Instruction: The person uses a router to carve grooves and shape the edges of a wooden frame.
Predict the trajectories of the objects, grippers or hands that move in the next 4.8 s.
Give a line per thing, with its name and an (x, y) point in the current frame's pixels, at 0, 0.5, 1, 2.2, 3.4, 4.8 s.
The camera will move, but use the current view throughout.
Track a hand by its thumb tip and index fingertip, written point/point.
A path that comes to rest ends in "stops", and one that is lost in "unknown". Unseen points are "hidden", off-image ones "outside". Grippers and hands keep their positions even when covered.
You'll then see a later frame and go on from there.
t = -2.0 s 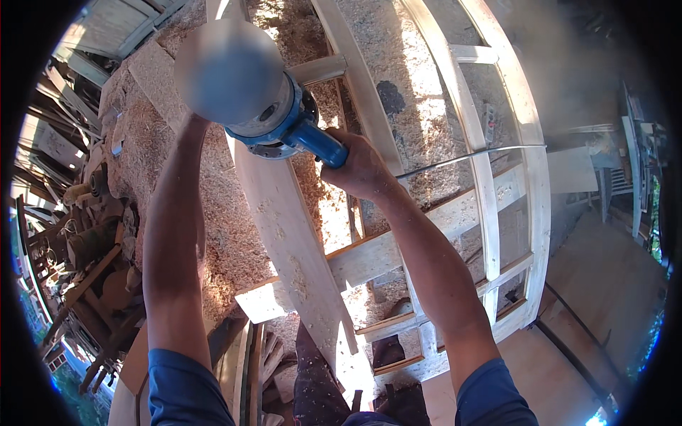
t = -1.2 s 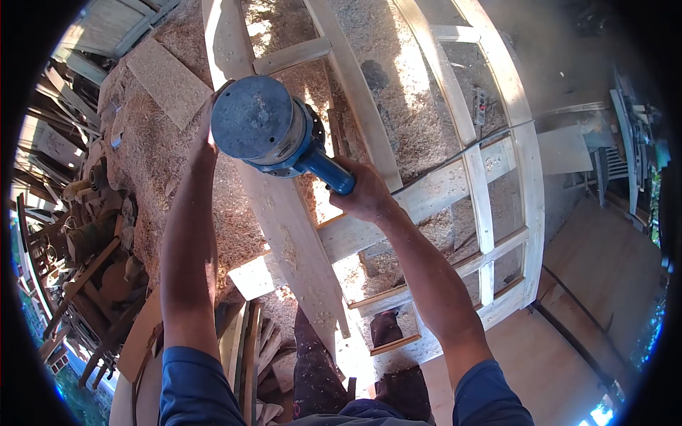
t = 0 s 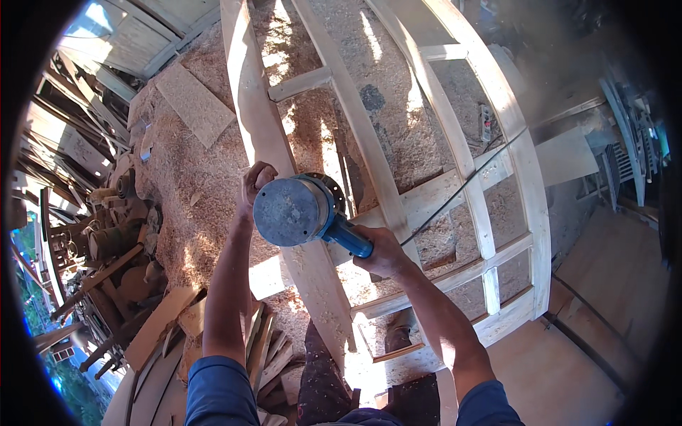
blue and silver corded router: (304, 209) (295, 189) (284, 153) (275, 152) (302, 245) (303, 250)
left hand: (278, 177)/(274, 178) (265, 153)/(268, 159) (252, 124)/(260, 119) (241, 118)/(239, 104) (270, 203)/(274, 206) (272, 209)/(278, 220)
right hand: (356, 255)/(352, 239) (351, 235)/(344, 216) (341, 199)/(333, 180) (332, 199)/(322, 175) (354, 285)/(353, 272) (365, 287)/(358, 269)

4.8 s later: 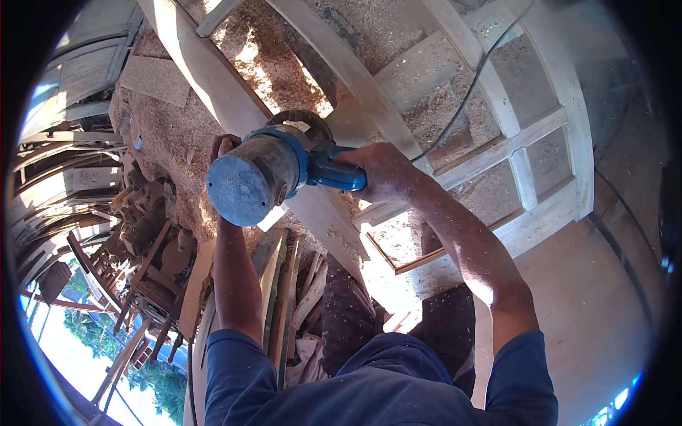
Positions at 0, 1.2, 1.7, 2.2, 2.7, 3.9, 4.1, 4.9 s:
blue and silver corded router: (270, 167) (244, 130) (296, 177) (329, 172) (346, 203) (363, 218) (363, 217) (340, 177)
left hand: (226, 138)/(239, 145) (215, 116)/(218, 111) (250, 148)/(256, 144) (272, 160)/(278, 161) (291, 190)/(296, 190) (311, 217)/(315, 216) (311, 209)/(314, 207) (277, 170)/(284, 171)
right hand: (353, 190)/(339, 170) (326, 155)/(312, 135) (365, 200)/(353, 183) (403, 196)/(388, 176) (417, 216)/(404, 203) (434, 214)/(411, 204) (429, 219)/(409, 205) (416, 185)/(397, 166)

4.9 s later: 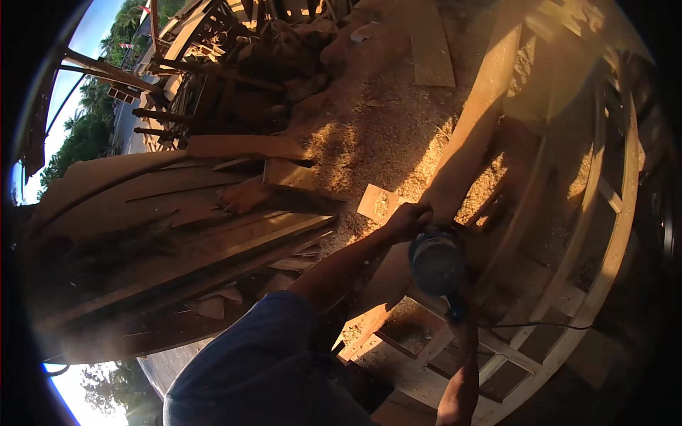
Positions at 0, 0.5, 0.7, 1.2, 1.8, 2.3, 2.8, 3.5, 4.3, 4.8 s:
blue and silver corded router: (439, 261) (470, 206) (473, 183) (426, 223) (403, 294) (398, 301) (403, 306) (413, 314) (421, 320) (427, 323)
left hand: (432, 215)/(430, 218) (461, 158)/(458, 163) (456, 136)/(461, 138) (427, 180)/(427, 180) (397, 243)/(397, 248) (388, 256)/(389, 258) (393, 260)/(394, 262) (403, 269)/(405, 270) (414, 275)/(414, 276) (421, 278)/(424, 279)
right hand: (450, 312)/(458, 294) (476, 263)/(480, 246) (482, 245)/(485, 229) (442, 284)/(451, 273) (419, 343)/(427, 325) (418, 356)/(422, 333) (422, 355)/(426, 336) (432, 357)/(435, 341) (439, 363)/(444, 346) (441, 363)/(447, 348)

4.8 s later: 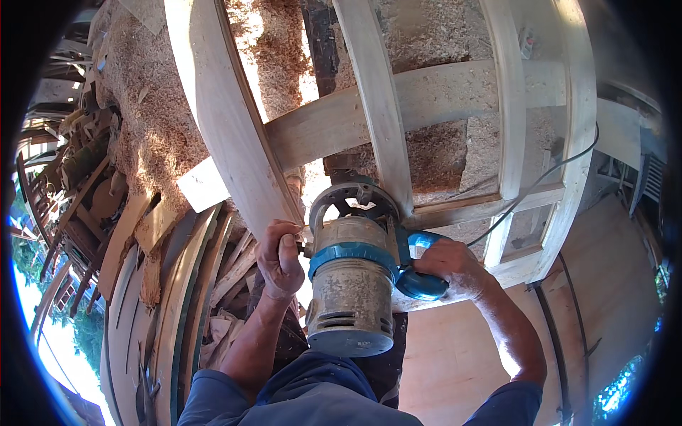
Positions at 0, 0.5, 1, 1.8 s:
blue and silver corded router: (353, 271) (367, 267) (381, 265) (387, 255)
left hand: (288, 236)/(295, 231) (301, 229)/(309, 226) (320, 222)/(325, 220) (333, 215)/(337, 216)
right hand: (423, 284)/(412, 268) (435, 283)/(423, 267) (442, 282)/(432, 268) (439, 283)/(432, 264)

